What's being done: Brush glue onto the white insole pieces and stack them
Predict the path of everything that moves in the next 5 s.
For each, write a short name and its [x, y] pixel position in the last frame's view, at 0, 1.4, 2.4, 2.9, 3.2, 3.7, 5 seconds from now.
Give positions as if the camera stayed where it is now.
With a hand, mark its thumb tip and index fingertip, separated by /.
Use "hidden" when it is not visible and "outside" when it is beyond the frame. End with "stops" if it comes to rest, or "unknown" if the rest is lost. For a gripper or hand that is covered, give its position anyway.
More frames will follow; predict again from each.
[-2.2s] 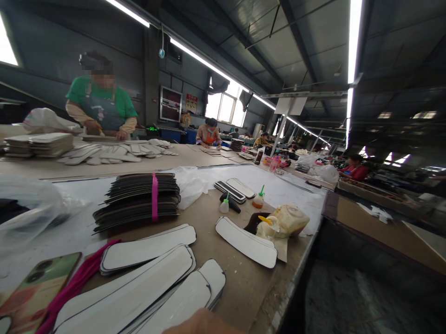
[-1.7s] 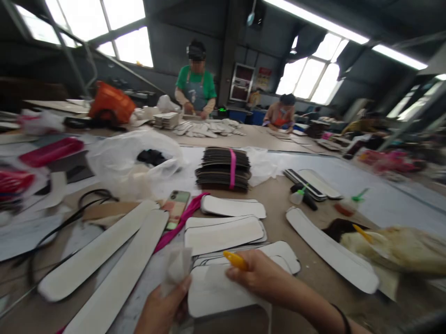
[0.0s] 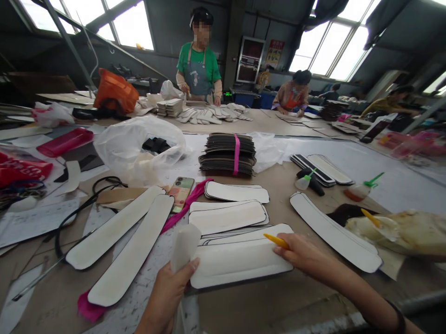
yellow-handled glue brush: [282, 243] [312, 252] [316, 261] [314, 261] [309, 258] [304, 255] [303, 246]
bundle of thin white strips: [183, 258] hidden [166, 288] [167, 282] [168, 278] [169, 275] [171, 274]
right hand: [276, 248]/[276, 252] [287, 244]/[296, 258] [291, 249]/[292, 254] [291, 250]/[292, 258] [286, 248]/[294, 265] [285, 249]/[294, 261] [284, 241]/[289, 255]

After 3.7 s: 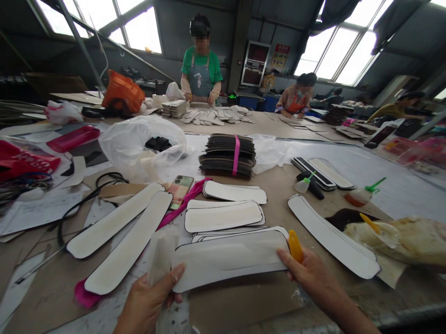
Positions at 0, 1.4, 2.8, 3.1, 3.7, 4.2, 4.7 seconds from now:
yellow-handled glue brush: [297, 255] [297, 246] [238, 251] [275, 247] [309, 247] [278, 265] [249, 255]
bundle of thin white strips: [162, 267] [164, 266] [185, 261] stops
white black-edged insole piece: [231, 258] [237, 258] [226, 218] stops
thin white strip: [231, 257] [237, 257] [226, 218] stops
left hand: [186, 262]/[179, 276] [181, 261]/[185, 262] [198, 263]/[193, 263] [198, 264]/[192, 268] stops
right hand: [278, 248]/[286, 261] [278, 240]/[282, 255] [229, 243]/[232, 247] [267, 241]/[270, 243] [297, 241]/[296, 240] [269, 262]/[264, 255] [242, 251]/[243, 253]

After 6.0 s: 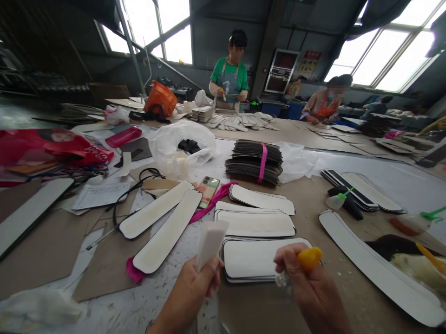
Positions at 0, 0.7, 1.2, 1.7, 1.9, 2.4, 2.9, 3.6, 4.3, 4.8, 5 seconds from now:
yellow-handled glue brush: [301, 264] [297, 285] [281, 253] [244, 247] [242, 247] [240, 247] [316, 267] [312, 248] [323, 245] [345, 259] [354, 264]
bundle of thin white strips: [210, 257] [207, 263] [206, 268] [210, 255] [211, 254] [212, 251] [214, 249] [215, 249] [215, 247] [213, 253] [207, 257]
white black-edged insole piece: [265, 259] [265, 259] [265, 259] [265, 259] [265, 259] [265, 259] [265, 259] [265, 259] [265, 259] [276, 256] [280, 254]
thin white strip: hidden [271, 282] [288, 285] [279, 290] [278, 289] [276, 289] [264, 274] [257, 265] [259, 263] [273, 258] [278, 255]
right hand: [287, 252]/[280, 261] [285, 265]/[280, 273] [265, 257]/[274, 269] [240, 253]/[243, 257] [239, 252]/[242, 256] [238, 252]/[240, 254] [306, 268]/[307, 276] [308, 248]/[311, 254] [317, 241]/[318, 250] [316, 244]/[320, 248] [323, 247]/[330, 251]

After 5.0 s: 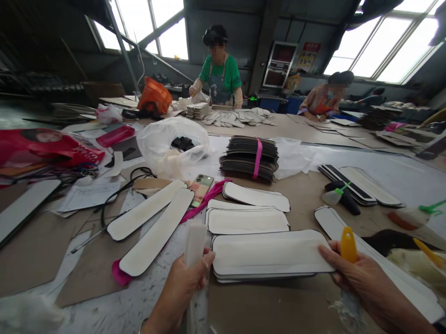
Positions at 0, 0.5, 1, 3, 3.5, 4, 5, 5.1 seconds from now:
yellow-handled glue brush: [349, 263] [347, 277] [326, 259] outside outside [435, 288] outside outside
bundle of thin white strips: [195, 258] [190, 264] [188, 247] hidden hidden [208, 282] [202, 291] [201, 290]
white black-edged insole piece: [272, 253] [264, 264] [253, 249] [242, 221] stops
thin white strip: [272, 253] [264, 264] [253, 250] [242, 221] stops
left hand: [215, 249]/[210, 253] [211, 256]/[213, 256] [208, 236]/[204, 245] unknown
right hand: [317, 246]/[325, 249] [315, 258]/[320, 263] [298, 239]/[306, 250] outside outside unknown

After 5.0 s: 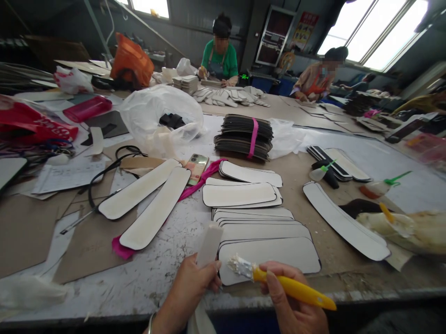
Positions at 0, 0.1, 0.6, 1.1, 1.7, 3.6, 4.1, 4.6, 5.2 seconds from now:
yellow-handled glue brush: [280, 283] [270, 284] [338, 284] [333, 306] [285, 295] [270, 264] [305, 274] [310, 291] [242, 254]
bundle of thin white strips: [208, 255] [207, 255] [207, 254] [208, 254] [207, 253] [212, 278] [247, 305] [207, 266] [207, 255]
thin white strip: hidden hidden hidden hidden hidden hidden [279, 278] [294, 306] [274, 290]
left hand: [222, 260]/[219, 268] [223, 261]/[219, 270] [224, 262]/[217, 274] [225, 262]/[218, 275] [225, 262]/[219, 275] [242, 272]/[237, 291] [271, 317]/[263, 307] [226, 265]/[217, 275] [220, 259]/[216, 279]
right hand: [271, 275]/[266, 271] [265, 278]/[261, 273] [332, 280]/[326, 270] [324, 294]/[318, 282] [280, 289]/[277, 286] [247, 271]/[243, 263] [289, 259]/[284, 263] [292, 297]/[303, 320] [241, 258]/[244, 262]

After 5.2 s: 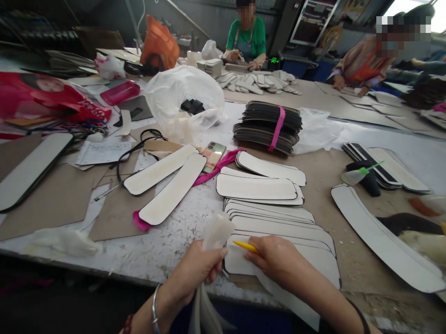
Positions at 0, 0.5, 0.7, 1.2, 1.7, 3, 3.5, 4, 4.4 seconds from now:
yellow-handled glue brush: [251, 249] [255, 254] [325, 275] [338, 268] [334, 262] [378, 289] [361, 290] [358, 282] [355, 264]
bundle of thin white strips: [215, 243] [223, 242] [219, 243] [225, 244] [228, 243] [198, 245] [190, 249] [194, 241] [200, 229]
white black-edged insole piece: [282, 261] [282, 261] [282, 261] [282, 261] [282, 261] [281, 262] [267, 263] [274, 251] [275, 240]
thin white strip: [282, 293] [281, 295] [275, 265] [278, 261] [277, 260] [281, 263] [267, 264] [274, 250] [276, 239]
left hand: [228, 249]/[222, 268] [237, 250]/[228, 256] [233, 248]/[221, 259] [238, 251]/[226, 266] [240, 250]/[229, 263] [219, 247]/[212, 258] [211, 245]/[213, 251] [208, 228]/[213, 244] [220, 230]/[213, 240]
right hand: [249, 253]/[252, 257] [257, 260]/[260, 263] [316, 274]/[315, 279] [332, 265]/[334, 274] [329, 262]/[332, 271] [339, 266]/[339, 272] [325, 268]/[326, 286] [326, 257]/[329, 273] [329, 241]/[326, 254]

